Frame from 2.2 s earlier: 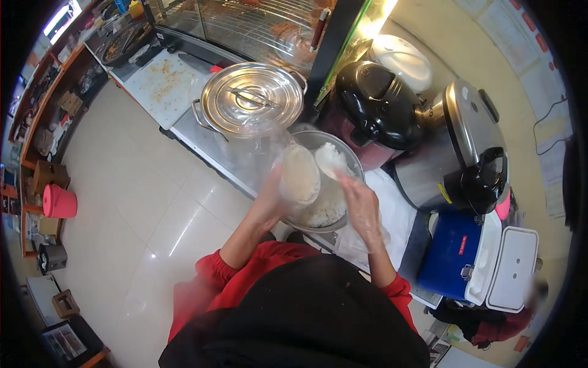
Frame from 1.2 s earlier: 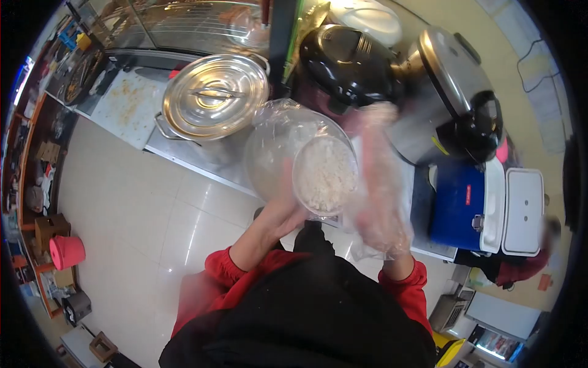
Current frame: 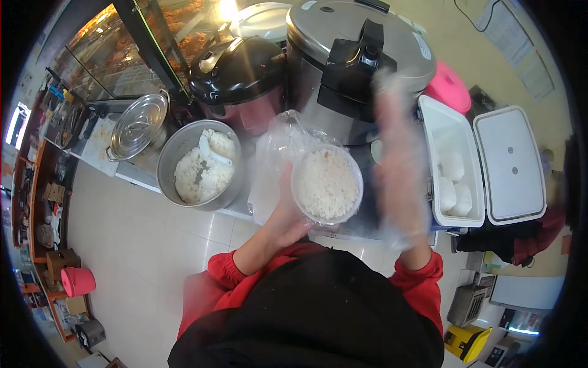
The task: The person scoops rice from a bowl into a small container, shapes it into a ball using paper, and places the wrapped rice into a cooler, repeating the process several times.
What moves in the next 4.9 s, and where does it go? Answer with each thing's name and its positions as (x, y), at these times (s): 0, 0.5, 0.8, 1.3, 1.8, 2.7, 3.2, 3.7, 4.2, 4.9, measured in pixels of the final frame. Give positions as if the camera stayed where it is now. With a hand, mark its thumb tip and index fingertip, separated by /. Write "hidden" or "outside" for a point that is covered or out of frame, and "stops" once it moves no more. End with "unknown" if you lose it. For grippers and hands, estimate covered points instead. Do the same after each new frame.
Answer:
small plastic-lined rice cup: (327, 184) (320, 181) (324, 197) (332, 221) (330, 222) (350, 204) (344, 217) (303, 180) (305, 177) (357, 195)
white paper wrapper with rice portion: (272, 179) (272, 179) (272, 179) (272, 179) (272, 179) (272, 179) (272, 179) (272, 179) (272, 179) (297, 182)
left hand: (283, 161)/(327, 160) (281, 158)/(321, 157) (284, 167)/(326, 171) (295, 183)/(335, 190) (294, 183)/(334, 191) (319, 173)/(355, 178) (299, 202)/(288, 173) (296, 215)/(274, 184) (293, 217)/(274, 185) (288, 217)/(288, 213)
right hand: (355, 188)/(366, 132) (358, 206)/(366, 173) (381, 169)/(386, 141) (367, 202)/(354, 189) (356, 205)/(345, 189) (467, 328)/(475, 277) (364, 205)/(343, 193) (289, 181)/(290, 166) (308, 165)/(310, 158) (345, 199)/(351, 180)

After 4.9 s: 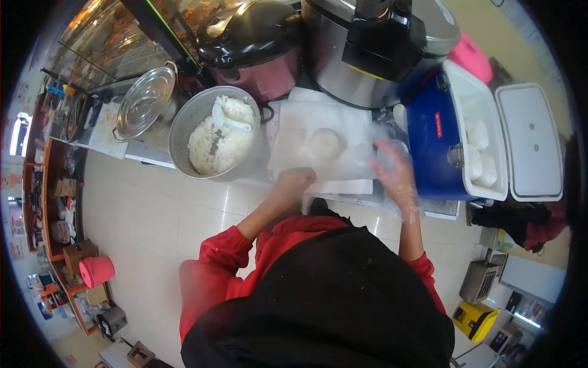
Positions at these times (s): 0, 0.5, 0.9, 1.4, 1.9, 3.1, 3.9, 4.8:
white paper wrapper with rice portion: (323, 144) (326, 151) (329, 158) (328, 158) (327, 161) (323, 166) (334, 148) (335, 140)
left hand: (313, 183)/(313, 179) (301, 173)/(302, 165) (283, 176)/(287, 172) (285, 153)/(284, 148) (288, 153)/(288, 154) (318, 181)/(323, 164) (312, 152)/(307, 143) (308, 160)/(311, 149)
right hand: (374, 163)/(379, 143) (364, 173)/(362, 165) (371, 176)/(367, 172) (360, 157)/(364, 138) (317, 172)/(320, 146) (332, 170)/(328, 154) (347, 151)/(347, 148) (345, 163)/(344, 149)

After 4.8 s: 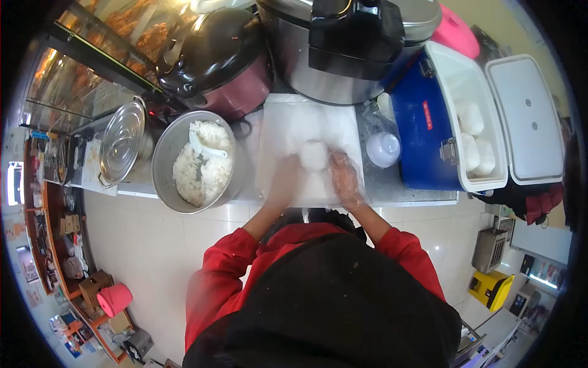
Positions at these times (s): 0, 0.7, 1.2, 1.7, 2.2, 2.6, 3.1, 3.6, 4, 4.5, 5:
white paper wrapper with rice portion: (314, 155) (306, 146) (322, 174) (528, 97) (432, 86) (443, 83) hidden hidden hidden hidden hidden
paper-wrapped rice ball: (470, 118) (470, 118) (470, 118) (470, 118) (470, 118) (470, 118) (470, 118) (475, 122) (448, 82) hidden hidden
left hand: (294, 171)/(295, 159) (299, 179)/(298, 163) (290, 169)/(320, 153) (509, 122)/(491, 85) (480, 150)/(469, 107) (463, 119)/(453, 109) (440, 91)/(430, 88) (433, 82)/(431, 78) (435, 80)/(436, 70) (451, 69)/(450, 65) (445, 84)/(440, 84)
right hand: (333, 166)/(330, 153) (293, 146)/(317, 137) (305, 187)/(331, 152) (525, 104)/(527, 83) (424, 79)/(426, 76) (432, 69)/(427, 74) (450, 84)/(441, 80) (473, 126)/(467, 106) (440, 81)/(442, 77) (428, 78)/(424, 76) (468, 159)/(456, 130)

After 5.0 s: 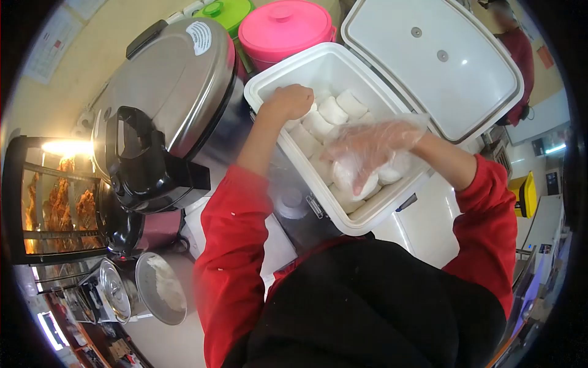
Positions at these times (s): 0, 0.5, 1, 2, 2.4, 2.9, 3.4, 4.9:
paper-wrapped rice ball: (354, 175) (344, 136) (323, 89) hidden hidden hidden hidden hidden
paper-wrapped rice ball: (393, 167) (393, 167) (393, 167) (393, 167) (382, 160) (339, 77) (336, 87) hidden
left hand: (308, 98)/(307, 100) (307, 101)/(306, 102) (304, 90)/(303, 90) (323, 79)/(324, 83) (328, 95)/(319, 98) (323, 97)/(319, 96) (318, 95)/(316, 94) (277, 78)/(272, 58)
right hand: (356, 188)/(331, 157) (334, 132)/(335, 120) (309, 92)/(313, 84) (317, 89)/(315, 94) (382, 174)/(369, 144) (350, 104)/(343, 67) (323, 93)/(322, 68) (311, 94)/(307, 65)

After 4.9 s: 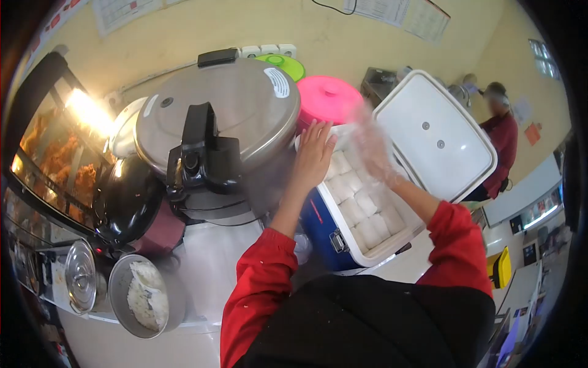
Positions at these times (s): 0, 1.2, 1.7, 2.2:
left hand: (333, 139)/(330, 123) (486, 275)/(485, 269) (473, 305)/(471, 305) outside
right hand: (346, 159)/(345, 136) (516, 251)/(518, 225) (524, 267)/(528, 232) unknown

